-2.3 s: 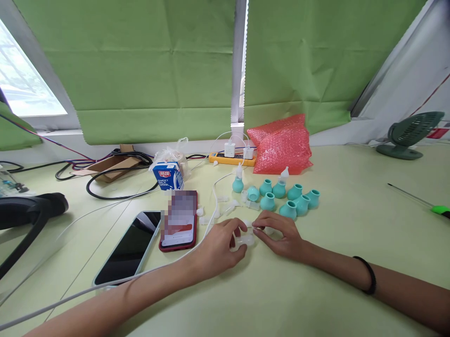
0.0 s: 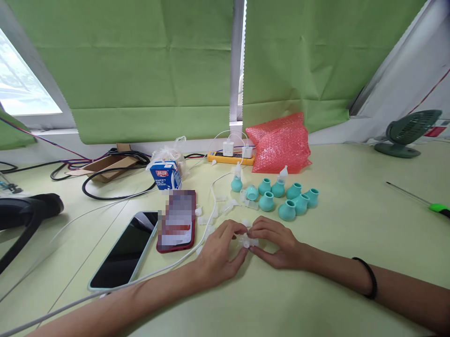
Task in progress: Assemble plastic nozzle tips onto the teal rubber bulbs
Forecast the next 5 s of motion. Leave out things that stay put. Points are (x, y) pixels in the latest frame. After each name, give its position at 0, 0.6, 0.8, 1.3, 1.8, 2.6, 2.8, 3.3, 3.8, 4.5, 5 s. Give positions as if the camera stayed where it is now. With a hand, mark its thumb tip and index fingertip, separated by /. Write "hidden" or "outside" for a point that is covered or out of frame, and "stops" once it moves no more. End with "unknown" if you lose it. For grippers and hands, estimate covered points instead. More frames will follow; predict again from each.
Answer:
teal rubber bulb: (266, 202) (266, 202) (266, 202) (265, 204) (260, 217) (270, 234) (272, 238) (268, 244) (274, 252) (277, 256) (275, 267)
clear plastic connector tube: (247, 241) (243, 229) (243, 227) (241, 228) (240, 227) (244, 230) (250, 237) (250, 242) (256, 254) (260, 259) (257, 255)
left hand: (246, 249)/(247, 235) (248, 238)/(246, 229) (247, 234)/(245, 226) (242, 237)/(245, 224) (247, 233)/(240, 223) (247, 232)/(248, 227) (252, 236)/(251, 234) (258, 245)/(253, 240) (258, 263)/(266, 258) (256, 269)/(265, 268) (256, 283)/(259, 284)
right hand: (254, 248)/(249, 241) (257, 241)/(250, 224) (255, 232)/(248, 217) (260, 210)/(258, 190) (263, 223)/(253, 198) (259, 243)/(252, 235) (262, 236)/(256, 234) (267, 239)/(262, 240) (263, 263)/(269, 261) (268, 284)/(267, 274) (272, 300)/(278, 288)

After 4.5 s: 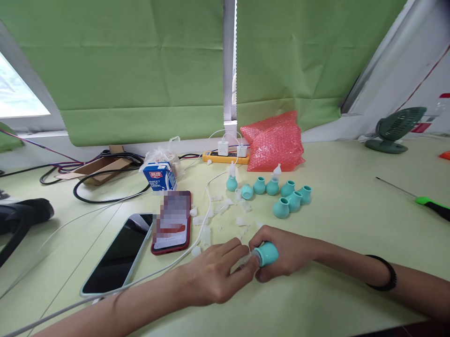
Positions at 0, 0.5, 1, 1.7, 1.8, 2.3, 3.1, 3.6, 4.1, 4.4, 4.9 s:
teal rubber bulb: (267, 254) (264, 265) (265, 251) (260, 253) (259, 253) (263, 262) (262, 250) (263, 251) (263, 252) (263, 256) (263, 249)
clear plastic connector tube: (252, 257) (250, 253) (248, 249) (245, 250) (244, 252) (248, 261) (247, 244) (247, 242) (245, 241) (243, 246) (244, 238)
white plastic nozzle tip: (209, 264) (209, 264) (209, 264) (209, 264) (209, 264) (209, 264) (209, 264) (220, 247) (230, 230) (233, 239) (236, 232)
left hand: (248, 268)/(257, 267) (248, 281)/(252, 282) (249, 257)/(236, 250) (252, 257)/(234, 258) (251, 260)/(233, 259) (252, 275)/(236, 264) (207, 245)/(212, 240) (214, 265)/(209, 264) (232, 231)/(234, 229) (234, 240)/(237, 239) (239, 234)/(238, 237)
right hand: (260, 282)/(260, 272) (264, 297)/(270, 285) (252, 256)/(256, 257) (263, 250)/(255, 251) (262, 254)/(256, 254) (256, 274)/(260, 276) (242, 256)/(246, 256) (248, 256)/(244, 245) (246, 253)/(244, 248) (247, 258)/(244, 252) (246, 248)/(245, 250)

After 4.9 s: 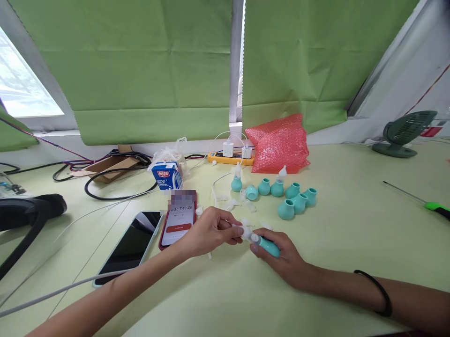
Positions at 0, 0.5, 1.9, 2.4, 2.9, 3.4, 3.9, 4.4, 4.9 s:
teal rubber bulb: (269, 247) (272, 258) (267, 204) stops
clear plastic connector tube: (251, 236) (249, 247) (271, 193) stops
white plastic nozzle tip: (243, 230) (243, 245) (272, 186) stops
left hand: (247, 231)/(245, 234) (246, 246)/(249, 246) (239, 249)/(245, 246) (237, 248)/(236, 254) (237, 242)/(240, 245) (239, 247)/(240, 253) (238, 248)/(238, 253) (236, 247)/(246, 245) (240, 249)/(246, 248)
right hand: (253, 245)/(251, 248) (252, 256)/(257, 264) (269, 196)/(271, 179) (251, 229)/(243, 219) (253, 226)/(247, 222) (254, 226)/(244, 218) (252, 223)/(247, 224) (253, 227)/(243, 224) (249, 234)/(238, 230)

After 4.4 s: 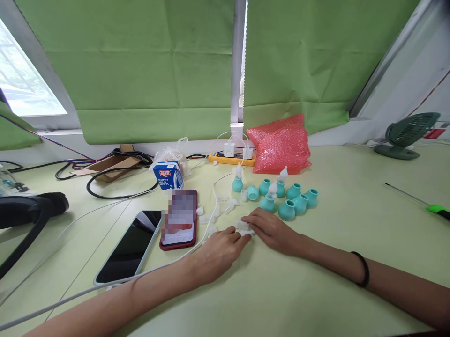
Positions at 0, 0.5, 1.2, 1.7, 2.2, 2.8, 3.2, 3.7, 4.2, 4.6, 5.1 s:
white plastic nozzle tip: (267, 228) (267, 228) (267, 228) (267, 228) (267, 228) (271, 246) hidden hidden hidden hidden hidden
left hand: (237, 247)/(246, 245) (240, 249)/(246, 248) (239, 253)/(248, 250) (239, 252)/(251, 247) (238, 245)/(248, 243) (246, 242)/(247, 237) (244, 240)/(247, 235) (249, 240)/(253, 234) (249, 243)/(252, 227) (247, 242)/(251, 231) (249, 244)/(253, 226)
right hand: (254, 227)/(243, 224) (249, 234)/(238, 230) (248, 231)/(247, 230) (250, 229)/(246, 223) (255, 229)/(250, 222) (252, 245)/(245, 239) (252, 238)/(245, 232) (252, 240)/(246, 236) (253, 232)/(248, 234) (253, 232)/(247, 234) (252, 236)/(248, 233)

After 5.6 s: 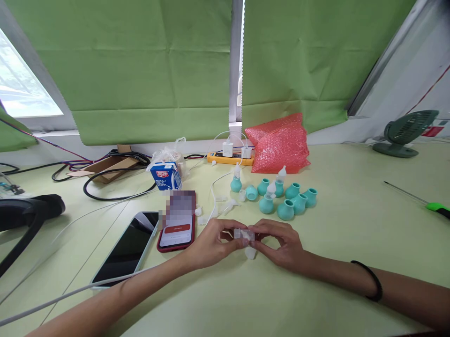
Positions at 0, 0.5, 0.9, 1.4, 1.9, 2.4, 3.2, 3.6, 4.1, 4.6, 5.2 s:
teal rubber bulb: (285, 211) (285, 211) (285, 211) (285, 211) (285, 211) (285, 211) (286, 210) (286, 215) (273, 290) (254, 253) (264, 251)
clear plastic connector tube: (243, 235) (244, 239) (245, 239) (244, 240) (244, 243) (244, 243) (267, 300) (250, 259) (240, 238) (246, 234) (243, 236)
white plastic nozzle tip: (250, 253) (250, 253) (250, 253) (250, 253) (250, 253) (250, 253) (250, 253) (243, 232) hidden hidden hidden
left hand: (250, 244)/(254, 235) (252, 249)/(254, 237) (253, 256)/(255, 235) (253, 252)/(256, 237) (253, 257)/(257, 243) (250, 254)/(257, 238) (272, 320)/(275, 291) (255, 271)/(256, 254) (246, 245)/(250, 237) (254, 244)/(249, 230) (250, 246)/(249, 237)
right hand: (254, 245)/(249, 234) (255, 247)/(251, 242) (255, 248)/(253, 241) (255, 248)/(252, 244) (255, 250)/(254, 246) (255, 250)/(255, 244) (282, 211)/(287, 197) (286, 220)/(286, 212) (289, 315)/(270, 284) (249, 259)/(242, 242) (250, 255)/(253, 245)

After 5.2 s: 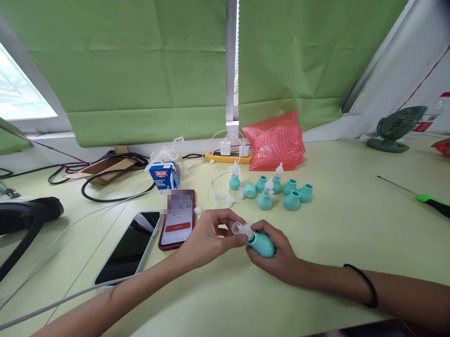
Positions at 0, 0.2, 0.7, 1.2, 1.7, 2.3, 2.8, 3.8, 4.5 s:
teal rubber bulb: (263, 244) (263, 244) (261, 245) (262, 252) (260, 271) (263, 268) (268, 249) stops
clear plastic connector tube: (243, 230) (242, 234) (240, 237) (242, 247) (245, 271) (243, 267) (251, 234) (253, 233) (252, 231)
white plastic nozzle tip: (256, 224) (256, 224) (256, 224) (256, 224) (256, 224) (247, 217) (239, 210) (244, 221) (244, 218)
left hand: (249, 240)/(248, 231) (245, 242)/(245, 237) (243, 242)/(247, 243) (243, 255)/(250, 252) (235, 263)/(255, 250) (265, 228)/(261, 226) (249, 217)/(249, 205) (251, 230)/(251, 223) (248, 222)/(249, 219)
right hand: (250, 249)/(252, 239) (250, 248)/(253, 239) (252, 249)/(248, 240) (250, 270)/(245, 255) (245, 295)/(246, 285) (245, 288)/(250, 280) (249, 251)/(252, 254) (249, 244)/(256, 254) (248, 238)/(255, 250)

